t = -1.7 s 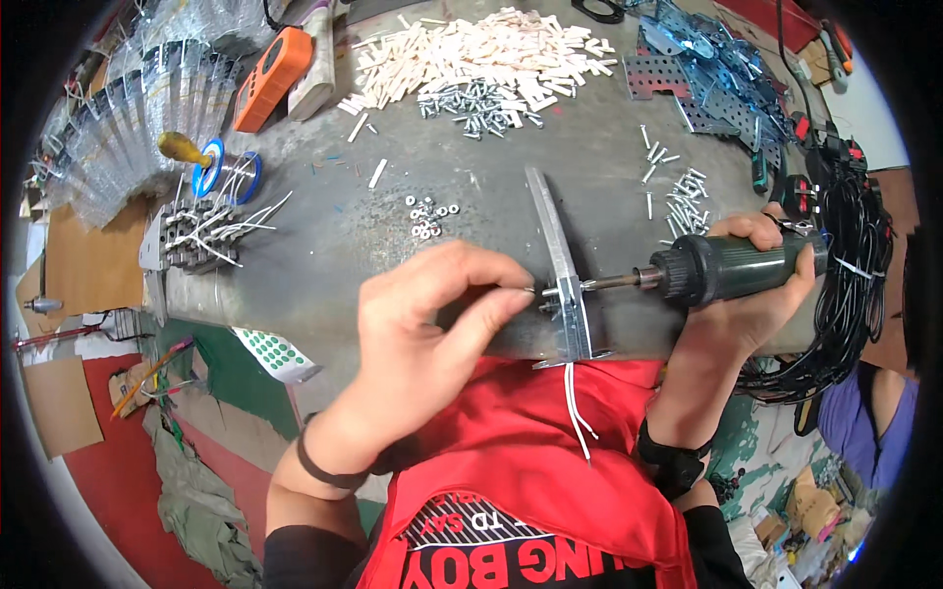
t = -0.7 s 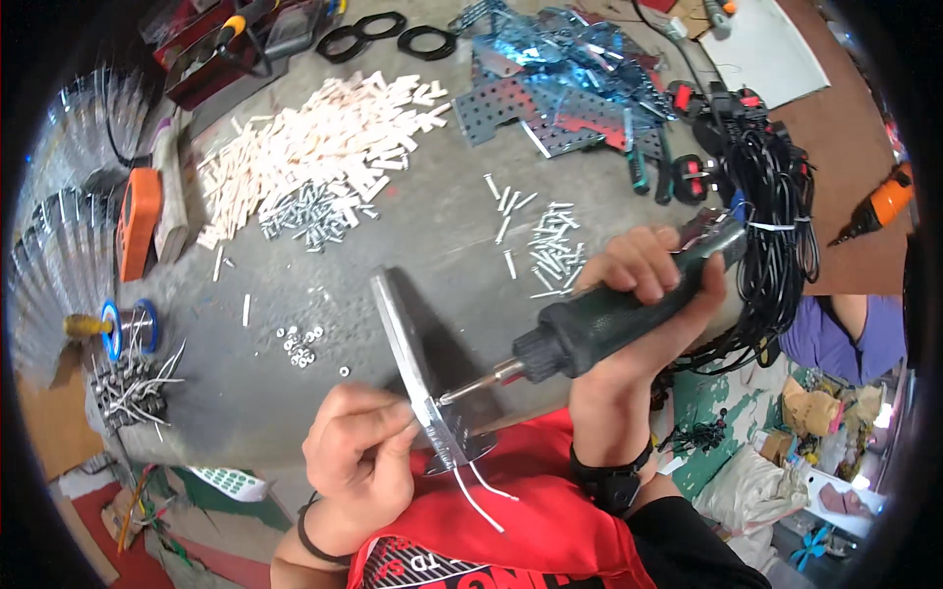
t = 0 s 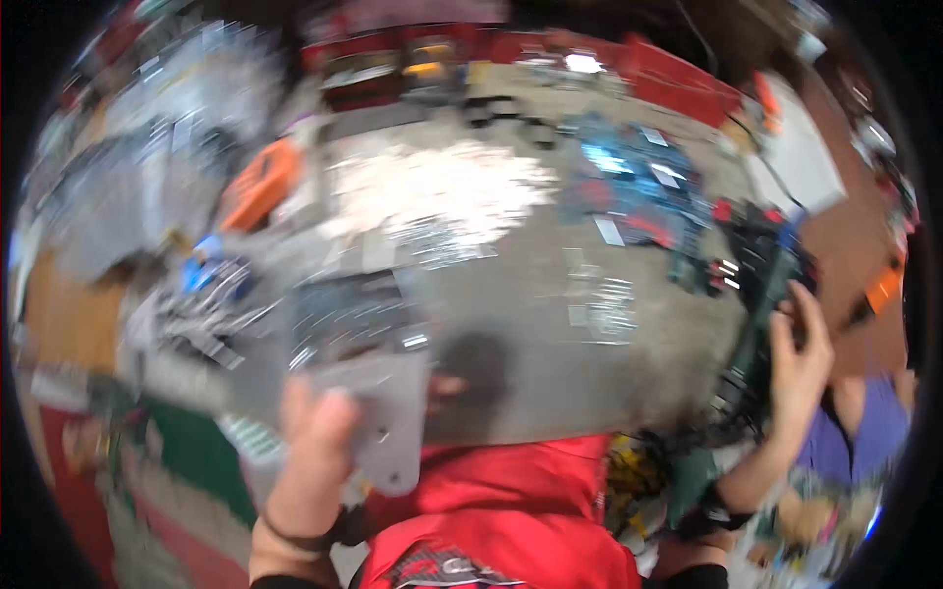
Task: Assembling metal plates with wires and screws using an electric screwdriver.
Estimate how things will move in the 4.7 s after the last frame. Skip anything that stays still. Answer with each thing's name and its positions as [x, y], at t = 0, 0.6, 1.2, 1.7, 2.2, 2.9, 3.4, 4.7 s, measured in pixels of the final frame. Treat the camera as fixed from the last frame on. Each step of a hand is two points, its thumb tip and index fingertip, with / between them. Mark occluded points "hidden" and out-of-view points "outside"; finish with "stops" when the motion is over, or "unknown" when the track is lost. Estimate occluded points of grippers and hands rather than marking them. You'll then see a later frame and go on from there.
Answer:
metal bracket assembly with white wires: [368, 368] [124, 342] [125, 353] stops
tapered metal bracket with white wires: [159, 321] [159, 321] [151, 345] [247, 408] [518, 448] [497, 430] [492, 406] [525, 403]
perforated metal plate: hidden hidden [553, 455] [529, 449] [554, 398] [529, 385] [513, 365] [520, 358]
small silver screw: hidden hidden hidden hidden hidden [614, 348] [594, 350] [532, 383]
left hand: [324, 396]/[371, 337] [117, 366]/[87, 346] [133, 381]/[96, 323] [265, 412]/[251, 372] [568, 418]/[549, 387] [530, 396]/[522, 363] [488, 382]/[502, 358] [514, 380]/[524, 364]

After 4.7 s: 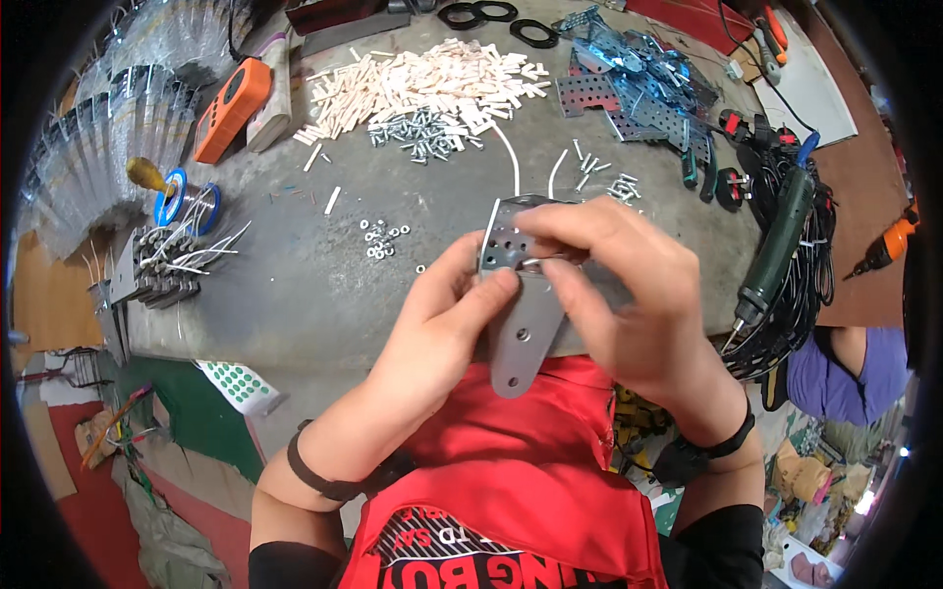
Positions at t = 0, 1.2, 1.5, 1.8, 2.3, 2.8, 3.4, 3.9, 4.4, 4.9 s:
dark green electric screwdriver: [778, 243] [778, 243] [778, 243] [778, 243] [778, 243] [778, 243] [778, 243] [778, 243] [778, 243] [769, 222]
tapered metal bracket with white wires: [523, 312] [575, 270] [578, 286] [524, 312] [520, 305] [523, 306] [526, 305] [521, 298] [526, 289] [505, 279]
perforated metal plate: [516, 239] [586, 234] [601, 235] [538, 251] [543, 242] [538, 241] [551, 243] [538, 237] [534, 233] [507, 230]
perforated metal plate: hidden hidden [477, 210] [492, 253] [508, 246] [492, 241] [502, 239] [498, 237] [517, 233] [488, 230]
left hand: [510, 264]/[522, 250] [579, 75]/[607, 77] [448, 147]/[490, 113] [455, 238]/[459, 223] [458, 215]/[471, 204] [449, 220]/[461, 206] [468, 221]/[468, 212] [460, 214]/[458, 210] [531, 316]/[513, 259] [540, 306]/[498, 252]
right hand: [566, 260]/[540, 220] [559, 330]/[625, 230] [563, 329]/[627, 232] [511, 353]/[559, 252] [507, 344]/[550, 251] [507, 343]/[551, 250] [514, 347]/[560, 256] [510, 339]/[556, 245] [504, 359]/[551, 244] [761, 238]/[800, 213]

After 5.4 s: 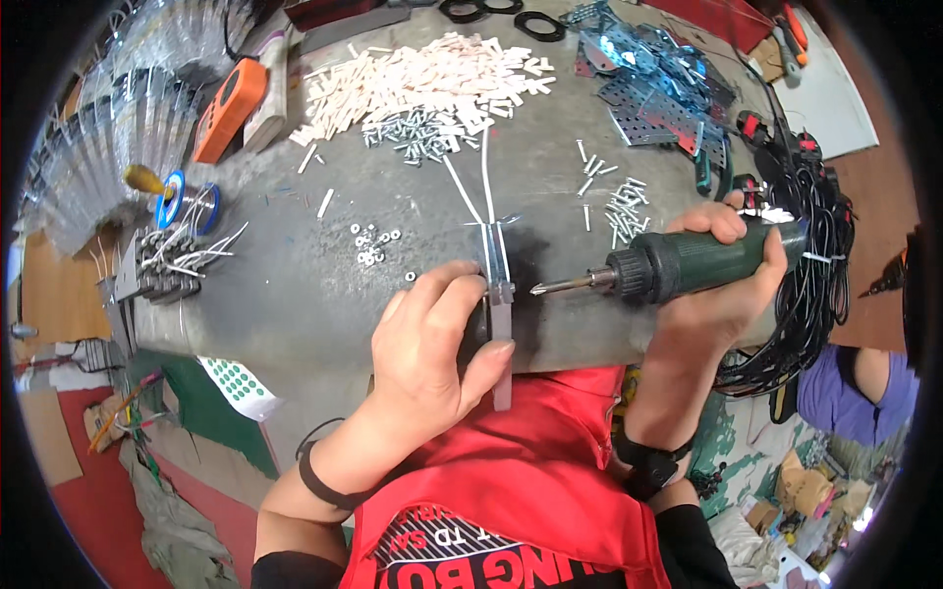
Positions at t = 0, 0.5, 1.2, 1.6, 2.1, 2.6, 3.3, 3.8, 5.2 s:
dark green electric screwdriver: [700, 261] [676, 263] [690, 268] [683, 266] [680, 267] [668, 269] [675, 254] [674, 248] [673, 267]
tapered metal bracket with white wires: [500, 312] [493, 316] [487, 323] [488, 315] [491, 316] [485, 307] [478, 303] [475, 306] [480, 299]
perforated metal plate: [504, 256] [499, 259] [500, 263] [496, 256] [498, 260] [489, 255] [474, 250] [477, 251] [511, 345]
perforated metal plate: [488, 256] [479, 258] [467, 269] [469, 260] [474, 262] [470, 256] [443, 259] [450, 262] [485, 353]
left hand: [511, 344]/[480, 276] [505, 354]/[473, 282] [330, 269]/[326, 262] [447, 309]/[441, 298] [462, 313]/[455, 296] [465, 303]/[451, 294] [480, 315]/[448, 257] [475, 317]/[450, 261] [437, 331]/[431, 318]
right hand: [772, 229]/[737, 194] [758, 239]/[726, 208] [765, 253]/[734, 207] [764, 247]/[730, 207] [763, 248]/[728, 213] [763, 243]/[729, 217] [753, 232]/[711, 195] [748, 225]/[707, 197] [737, 235]/[703, 200]

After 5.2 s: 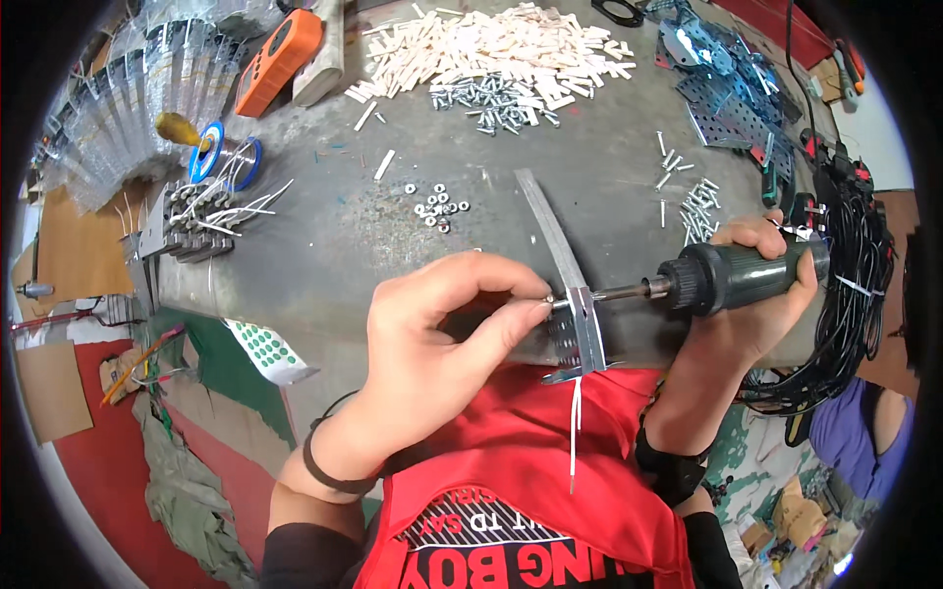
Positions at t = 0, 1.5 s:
tapered metal bracket with white wires: [567, 280] [566, 252]
perforated metal plate: [595, 333] [591, 313]
perforated metal plate: [567, 339] [572, 318]
left hand: [524, 310]/[522, 296] [553, 289]/[554, 276]
right hand: [805, 254]/[779, 214] [819, 246]/[797, 219]

